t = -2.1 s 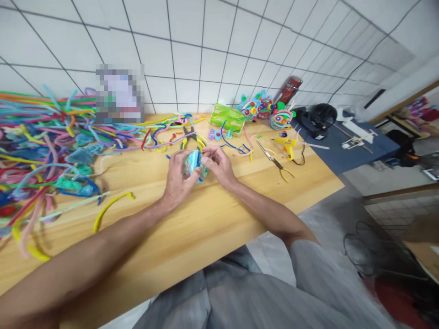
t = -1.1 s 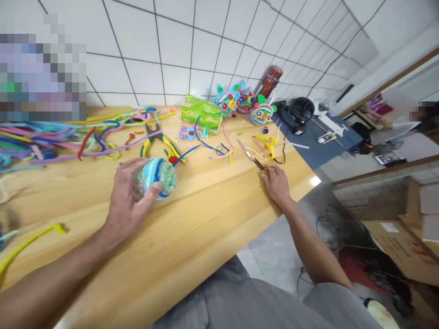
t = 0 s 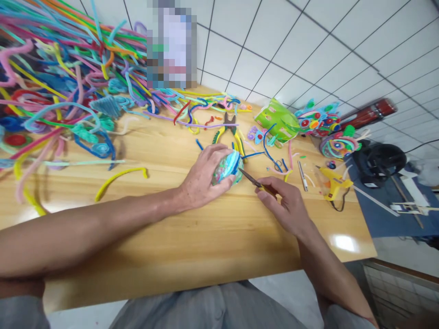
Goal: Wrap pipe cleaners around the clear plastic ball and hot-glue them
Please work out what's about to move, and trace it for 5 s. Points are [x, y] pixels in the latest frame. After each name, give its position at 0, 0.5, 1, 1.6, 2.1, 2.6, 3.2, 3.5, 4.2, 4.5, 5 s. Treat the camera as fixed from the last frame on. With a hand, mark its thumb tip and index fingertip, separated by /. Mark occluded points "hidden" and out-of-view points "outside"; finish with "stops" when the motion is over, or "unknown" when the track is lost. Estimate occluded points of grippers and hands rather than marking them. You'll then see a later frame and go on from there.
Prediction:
needle-nose pliers with thin yellow handles: [259, 186] [257, 187] [255, 188] [259, 189] [253, 189] [251, 188] [294, 199] [296, 200] [307, 204] stops
yellow hot glue gun: [335, 182] [335, 182] [335, 182] [335, 182] [335, 182] [335, 182] [335, 182] [335, 182] [336, 169] [337, 161] [275, 174]
right hand: [257, 190]/[254, 188] [255, 192]/[252, 191] [254, 190]/[249, 198] [258, 193]/[250, 194] [251, 193]/[248, 197] [252, 194]/[248, 195] [287, 201]/[291, 193] [278, 193]/[281, 180] unknown

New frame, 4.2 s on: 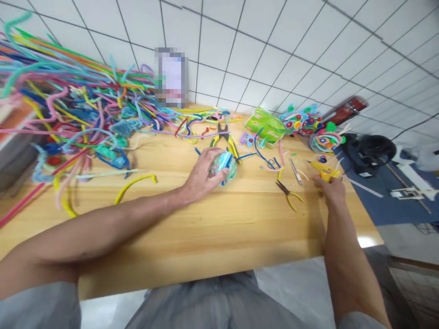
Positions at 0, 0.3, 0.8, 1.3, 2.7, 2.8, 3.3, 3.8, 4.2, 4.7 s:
yellow hot glue gun: [321, 160] [318, 153] [265, 168] [261, 171] stops

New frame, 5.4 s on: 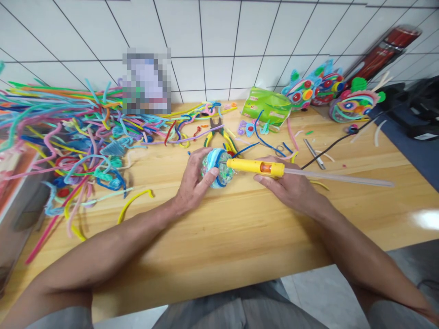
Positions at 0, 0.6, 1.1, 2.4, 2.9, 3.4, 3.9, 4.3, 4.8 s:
yellow hot glue gun: [257, 167] [257, 171] [258, 168] [258, 172] [259, 168] [260, 168] [277, 159] [388, 139] [372, 159]
right hand: [254, 175]/[252, 170] [254, 179]/[255, 177] [254, 177]/[252, 171] [255, 180]/[260, 180] [255, 177]/[254, 171] [255, 176]/[254, 172] [265, 169]/[269, 171] [363, 146]/[359, 147] [359, 167]/[366, 169]

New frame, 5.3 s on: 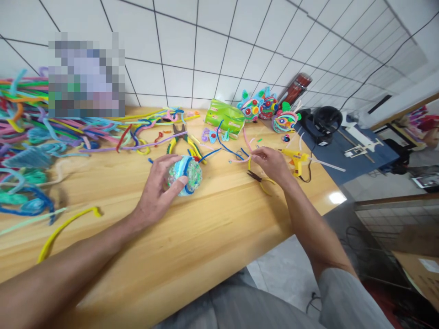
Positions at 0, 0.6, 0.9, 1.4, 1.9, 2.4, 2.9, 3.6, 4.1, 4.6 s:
small metal scissors: [242, 154] [244, 151] [244, 150] [245, 149] [248, 140] [251, 128] [240, 136] [199, 175] stops
long curved dark blue pipe cleaner: [219, 141] [219, 141] [219, 141] [234, 133] [234, 128] [241, 112] [203, 149] stops
right hand: [253, 156]/[250, 156] [237, 152]/[235, 151] [238, 150]/[237, 150] [246, 142]/[244, 142] [237, 144]/[235, 147] [255, 121]/[254, 127] [241, 133]/[241, 134] [202, 177]/[202, 179] stops

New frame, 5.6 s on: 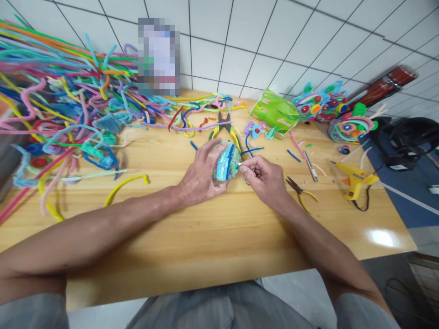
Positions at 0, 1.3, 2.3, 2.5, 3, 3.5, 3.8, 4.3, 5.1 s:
clear plastic ball wrapped in blue pipe cleaners: [226, 163] [226, 161] [221, 155] [222, 147] [227, 155] [226, 156] [225, 158] [230, 168] [230, 168]
small metal scissors: [249, 168] [250, 164] [272, 173] [276, 175] [276, 175] [276, 175] hidden hidden [260, 161]
left hand: [229, 180]/[229, 144] [225, 179]/[230, 160] [223, 165]/[217, 140] [220, 152]/[209, 133] [218, 144]/[213, 140] [218, 147]/[211, 140] [223, 166]/[216, 144] [225, 186]/[232, 168] [228, 185]/[235, 169]
right hand: [240, 168]/[241, 172] [245, 161]/[250, 166] [236, 170]/[236, 169] [238, 169]/[242, 158] [234, 175]/[245, 158] [234, 175]/[239, 162] [237, 174]/[243, 161] [231, 181]/[241, 159] [263, 150]/[265, 158]

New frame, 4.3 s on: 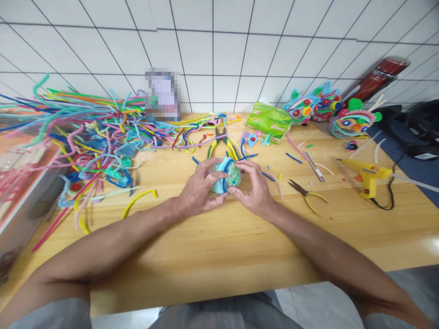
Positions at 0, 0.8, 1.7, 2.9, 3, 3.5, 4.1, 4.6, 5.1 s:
clear plastic ball wrapped in blue pipe cleaners: [226, 175] [227, 176] [228, 176] [228, 177] [228, 176] [228, 175] [221, 164] [224, 164] [221, 173]
left hand: [225, 193]/[227, 176] [227, 192]/[229, 176] [226, 193]/[231, 180] [227, 192]/[231, 178] [227, 193]/[232, 178] [227, 193]/[232, 177] [223, 178]/[221, 157] [227, 182]/[212, 146] [210, 167]/[209, 147]
right hand: [228, 188]/[234, 167] [257, 156]/[261, 163] [257, 167]/[254, 167] [257, 160]/[253, 160] [254, 163]/[252, 162] [253, 163]/[251, 162] [289, 138]/[290, 147] [254, 104]/[253, 103] unknown

